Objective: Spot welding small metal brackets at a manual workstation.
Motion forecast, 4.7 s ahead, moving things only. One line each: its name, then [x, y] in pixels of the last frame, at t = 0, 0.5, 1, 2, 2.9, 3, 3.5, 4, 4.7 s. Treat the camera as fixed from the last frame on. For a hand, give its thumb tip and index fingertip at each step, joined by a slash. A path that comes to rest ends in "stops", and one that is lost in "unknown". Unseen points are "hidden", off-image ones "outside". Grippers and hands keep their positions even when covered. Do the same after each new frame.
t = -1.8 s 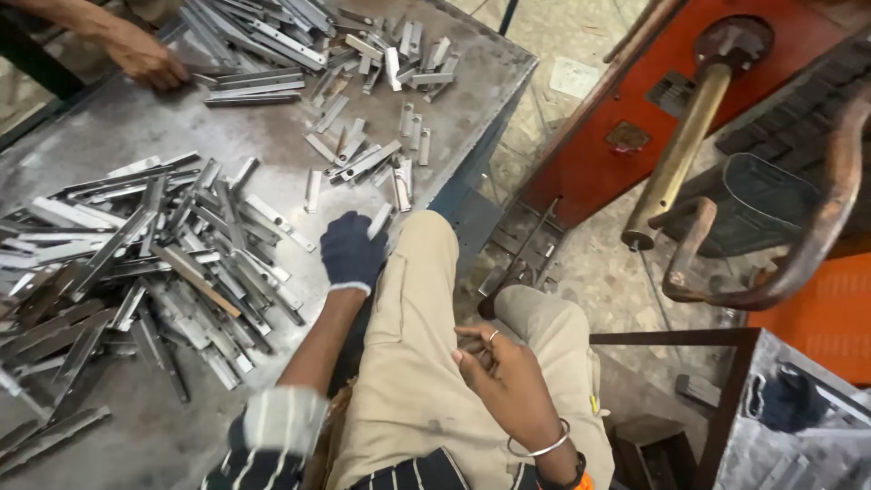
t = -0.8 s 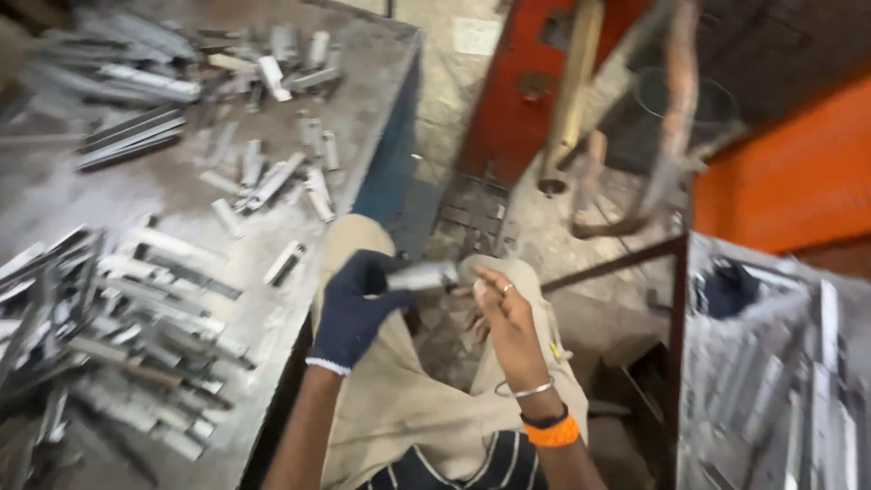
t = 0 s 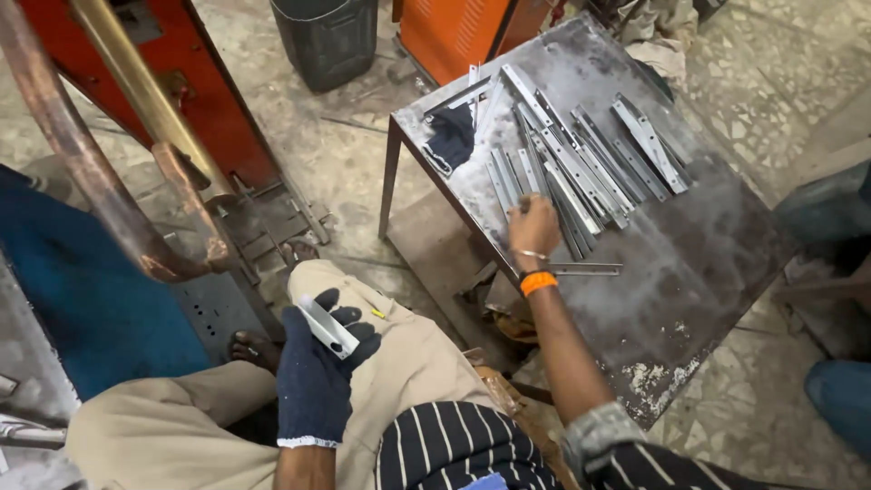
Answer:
short metal bracket: [327, 327] [300, 318] [298, 328] [244, 333] [249, 337] [249, 337] [251, 337] [248, 340] [244, 342]
long perforated metal channel: [528, 177] [431, 236] [365, 313] [264, 340] [265, 345] [265, 345] [266, 344] [266, 347] [260, 350]
left hand: [309, 312]/[337, 298] [298, 311]/[307, 295] [295, 336]/[307, 314] [258, 352]/[279, 326] [270, 368]/[286, 337] [270, 369]/[288, 338] [270, 370]/[286, 333] [273, 370]/[296, 349] [258, 376]/[285, 342]
right hand: [509, 206]/[519, 203] [442, 276]/[449, 257] [341, 341]/[332, 327] [310, 381]/[288, 341] [314, 380]/[299, 350] [315, 380]/[302, 352] [315, 380]/[301, 352] [314, 384]/[300, 356] [309, 387]/[312, 374]

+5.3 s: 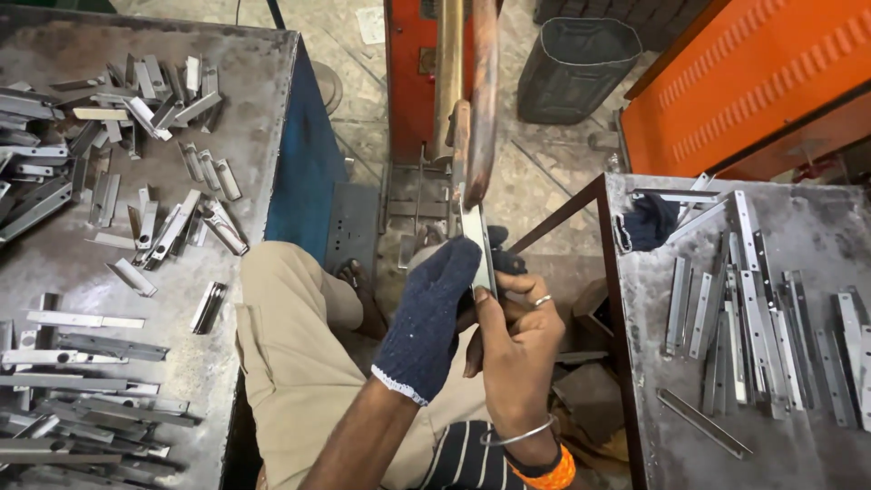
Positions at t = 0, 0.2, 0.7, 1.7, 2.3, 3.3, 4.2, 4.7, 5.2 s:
short metal bracket: [475, 240] [475, 227] [474, 160] [462, 171] outside hidden hidden hidden hidden
long perforated metal channel: [479, 252] [479, 243] [475, 187] [465, 201] [13, 403] hidden hidden hidden hidden
short metal bracket: hidden hidden hidden hidden hidden hidden [409, 291] [444, 294] [404, 286]
left hand: [466, 249]/[496, 244] [471, 247]/[497, 249] [461, 238]/[458, 210] [442, 266]/[432, 219] [63, 400]/outside [188, 292]/[156, 298] [402, 286]/[415, 272] [430, 281]/[450, 274] [386, 273]/[413, 262]
right hand: [480, 292]/[488, 286] [481, 287]/[487, 283] [474, 257]/[490, 208] [463, 278]/[477, 244] [283, 390]/[271, 333] [320, 369]/[316, 338] [448, 295]/[443, 311] [673, 293]/[695, 295] [671, 294]/[678, 297]

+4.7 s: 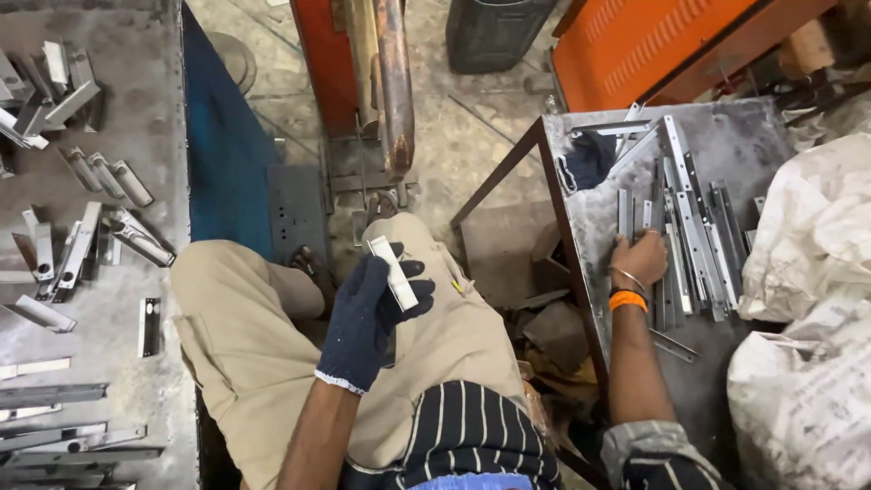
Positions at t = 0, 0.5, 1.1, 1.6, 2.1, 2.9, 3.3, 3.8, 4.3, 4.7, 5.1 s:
short metal bracket: [393, 274] [349, 272] [251, 302] [220, 272] [249, 255] [266, 247] [278, 248] [403, 207] [409, 193] [434, 199] [411, 152]
long perforated metal channel: hidden [641, 231] [272, 276] [245, 288] [272, 274] [290, 271] [300, 270] [412, 233] [419, 218] [443, 227] [419, 185]
left hand: [377, 262]/[397, 252] [326, 262]/[356, 245] [220, 307]/[240, 312] [228, 300]/[241, 272] [256, 290]/[271, 267] [269, 278]/[292, 262] [280, 279]/[302, 270] [393, 232]/[364, 188] [401, 208]/[377, 167] [418, 206]/[396, 172] [398, 208]/[379, 177]
right hand: [622, 236]/[642, 235] [620, 238]/[626, 240] [312, 322]/[298, 276] [287, 332]/[264, 292] [311, 310]/[299, 278] [327, 312]/[314, 273] [328, 311]/[319, 281] [422, 289]/[424, 259] [426, 266]/[429, 238] [445, 278]/[452, 234] [430, 258]/[440, 197]

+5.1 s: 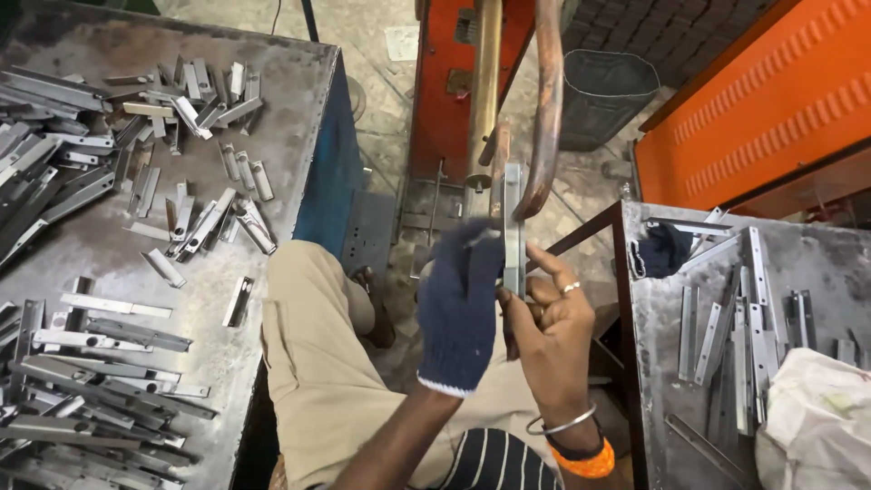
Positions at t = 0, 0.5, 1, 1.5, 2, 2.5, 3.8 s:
short metal bracket: [513, 201] [507, 178] [507, 170] [514, 163] [506, 211] [369, 246] [318, 276]
long perforated metal channel: [513, 231] [508, 201] [507, 196] [513, 187] [505, 237] [384, 263] [355, 291]
left hand: [495, 247]/[482, 217] [513, 268]/[490, 212] [508, 261]/[490, 220] [506, 258]/[491, 214] [499, 293]/[486, 256] [363, 262]/[395, 247] [346, 284]/[343, 275]
right hand: [505, 298]/[527, 246] [514, 281]/[522, 227] [509, 267]/[520, 225] [508, 262]/[522, 224] [507, 298]/[523, 257] [411, 329]/[419, 293] [422, 304]/[409, 300]

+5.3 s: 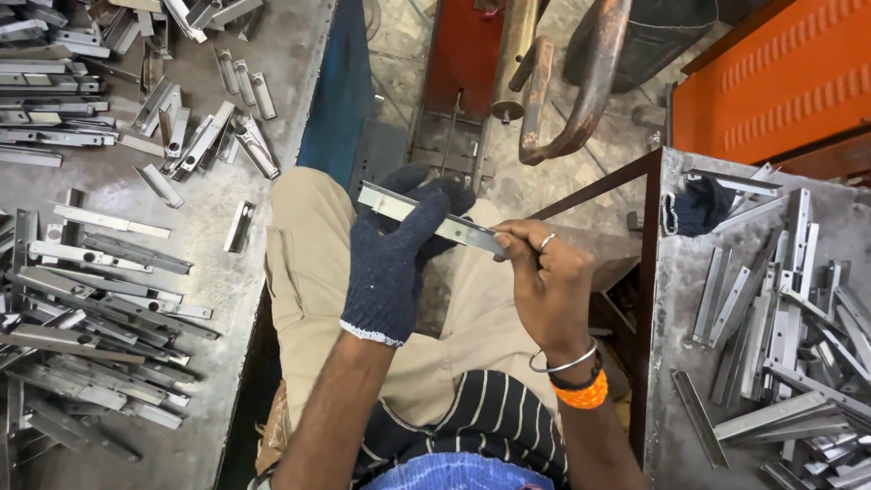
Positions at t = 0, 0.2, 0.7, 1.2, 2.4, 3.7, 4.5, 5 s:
short metal bracket: [395, 206] [389, 209] [294, 217] [10, 289] hidden hidden hidden hidden
long perforated metal channel: [433, 220] [427, 223] [316, 247] [24, 288] hidden hidden hidden hidden
long perforated metal channel: hidden hidden hidden hidden [742, 278] [448, 228] [492, 206] [502, 208]
short metal bracket: [240, 226] [240, 226] [240, 226] [240, 226] [240, 226] [231, 217] [448, 192] [458, 207]
left hand: [432, 199]/[426, 171] [427, 202]/[420, 174] [306, 208]/[324, 210] [117, 275]/[103, 272] [558, 265]/[565, 266] [245, 191]/[237, 193] [471, 200]/[470, 194] [466, 194]/[487, 186]
right hand: [504, 231]/[501, 227] [495, 232]/[492, 230] [442, 239]/[439, 240] [479, 248]/[474, 243] [725, 300]/[730, 304] [466, 257]/[464, 248] [496, 241]/[499, 225] [505, 243]/[515, 222]

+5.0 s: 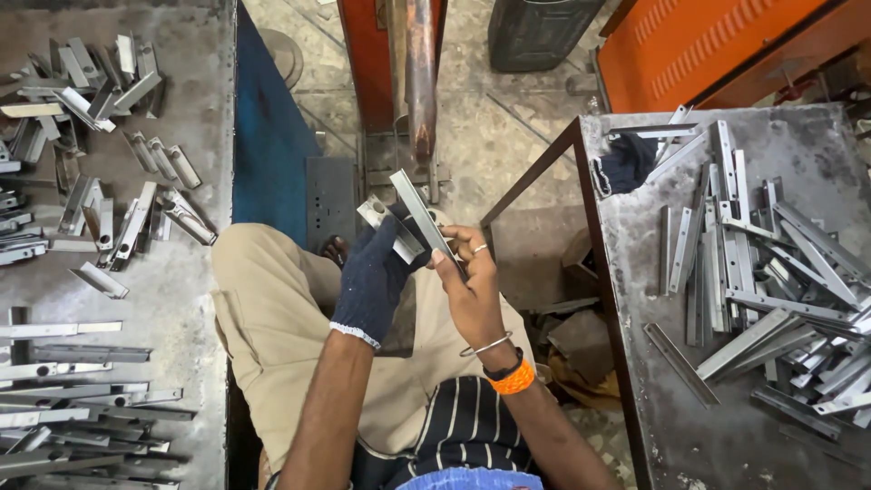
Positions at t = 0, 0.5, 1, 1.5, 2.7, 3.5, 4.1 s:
long perforated metal channel: [425, 222] [428, 230] [434, 222] [394, 245] [382, 235] [390, 235] [398, 236]
short metal bracket: [391, 230] [401, 250] [412, 280] [374, 239] [377, 221] [386, 220] [396, 221]
left hand: [384, 219]/[406, 205] [402, 245]/[413, 231] [423, 282]/[428, 289] [382, 248]/[391, 241] [374, 240]/[395, 222] [381, 245]/[403, 224] [391, 250]/[415, 234]
right hand: [436, 255]/[441, 232] [431, 258]/[442, 236] [447, 249]/[449, 229] [414, 268]/[411, 250] [405, 277]/[403, 257] [409, 280]/[411, 255] [418, 281]/[419, 259]

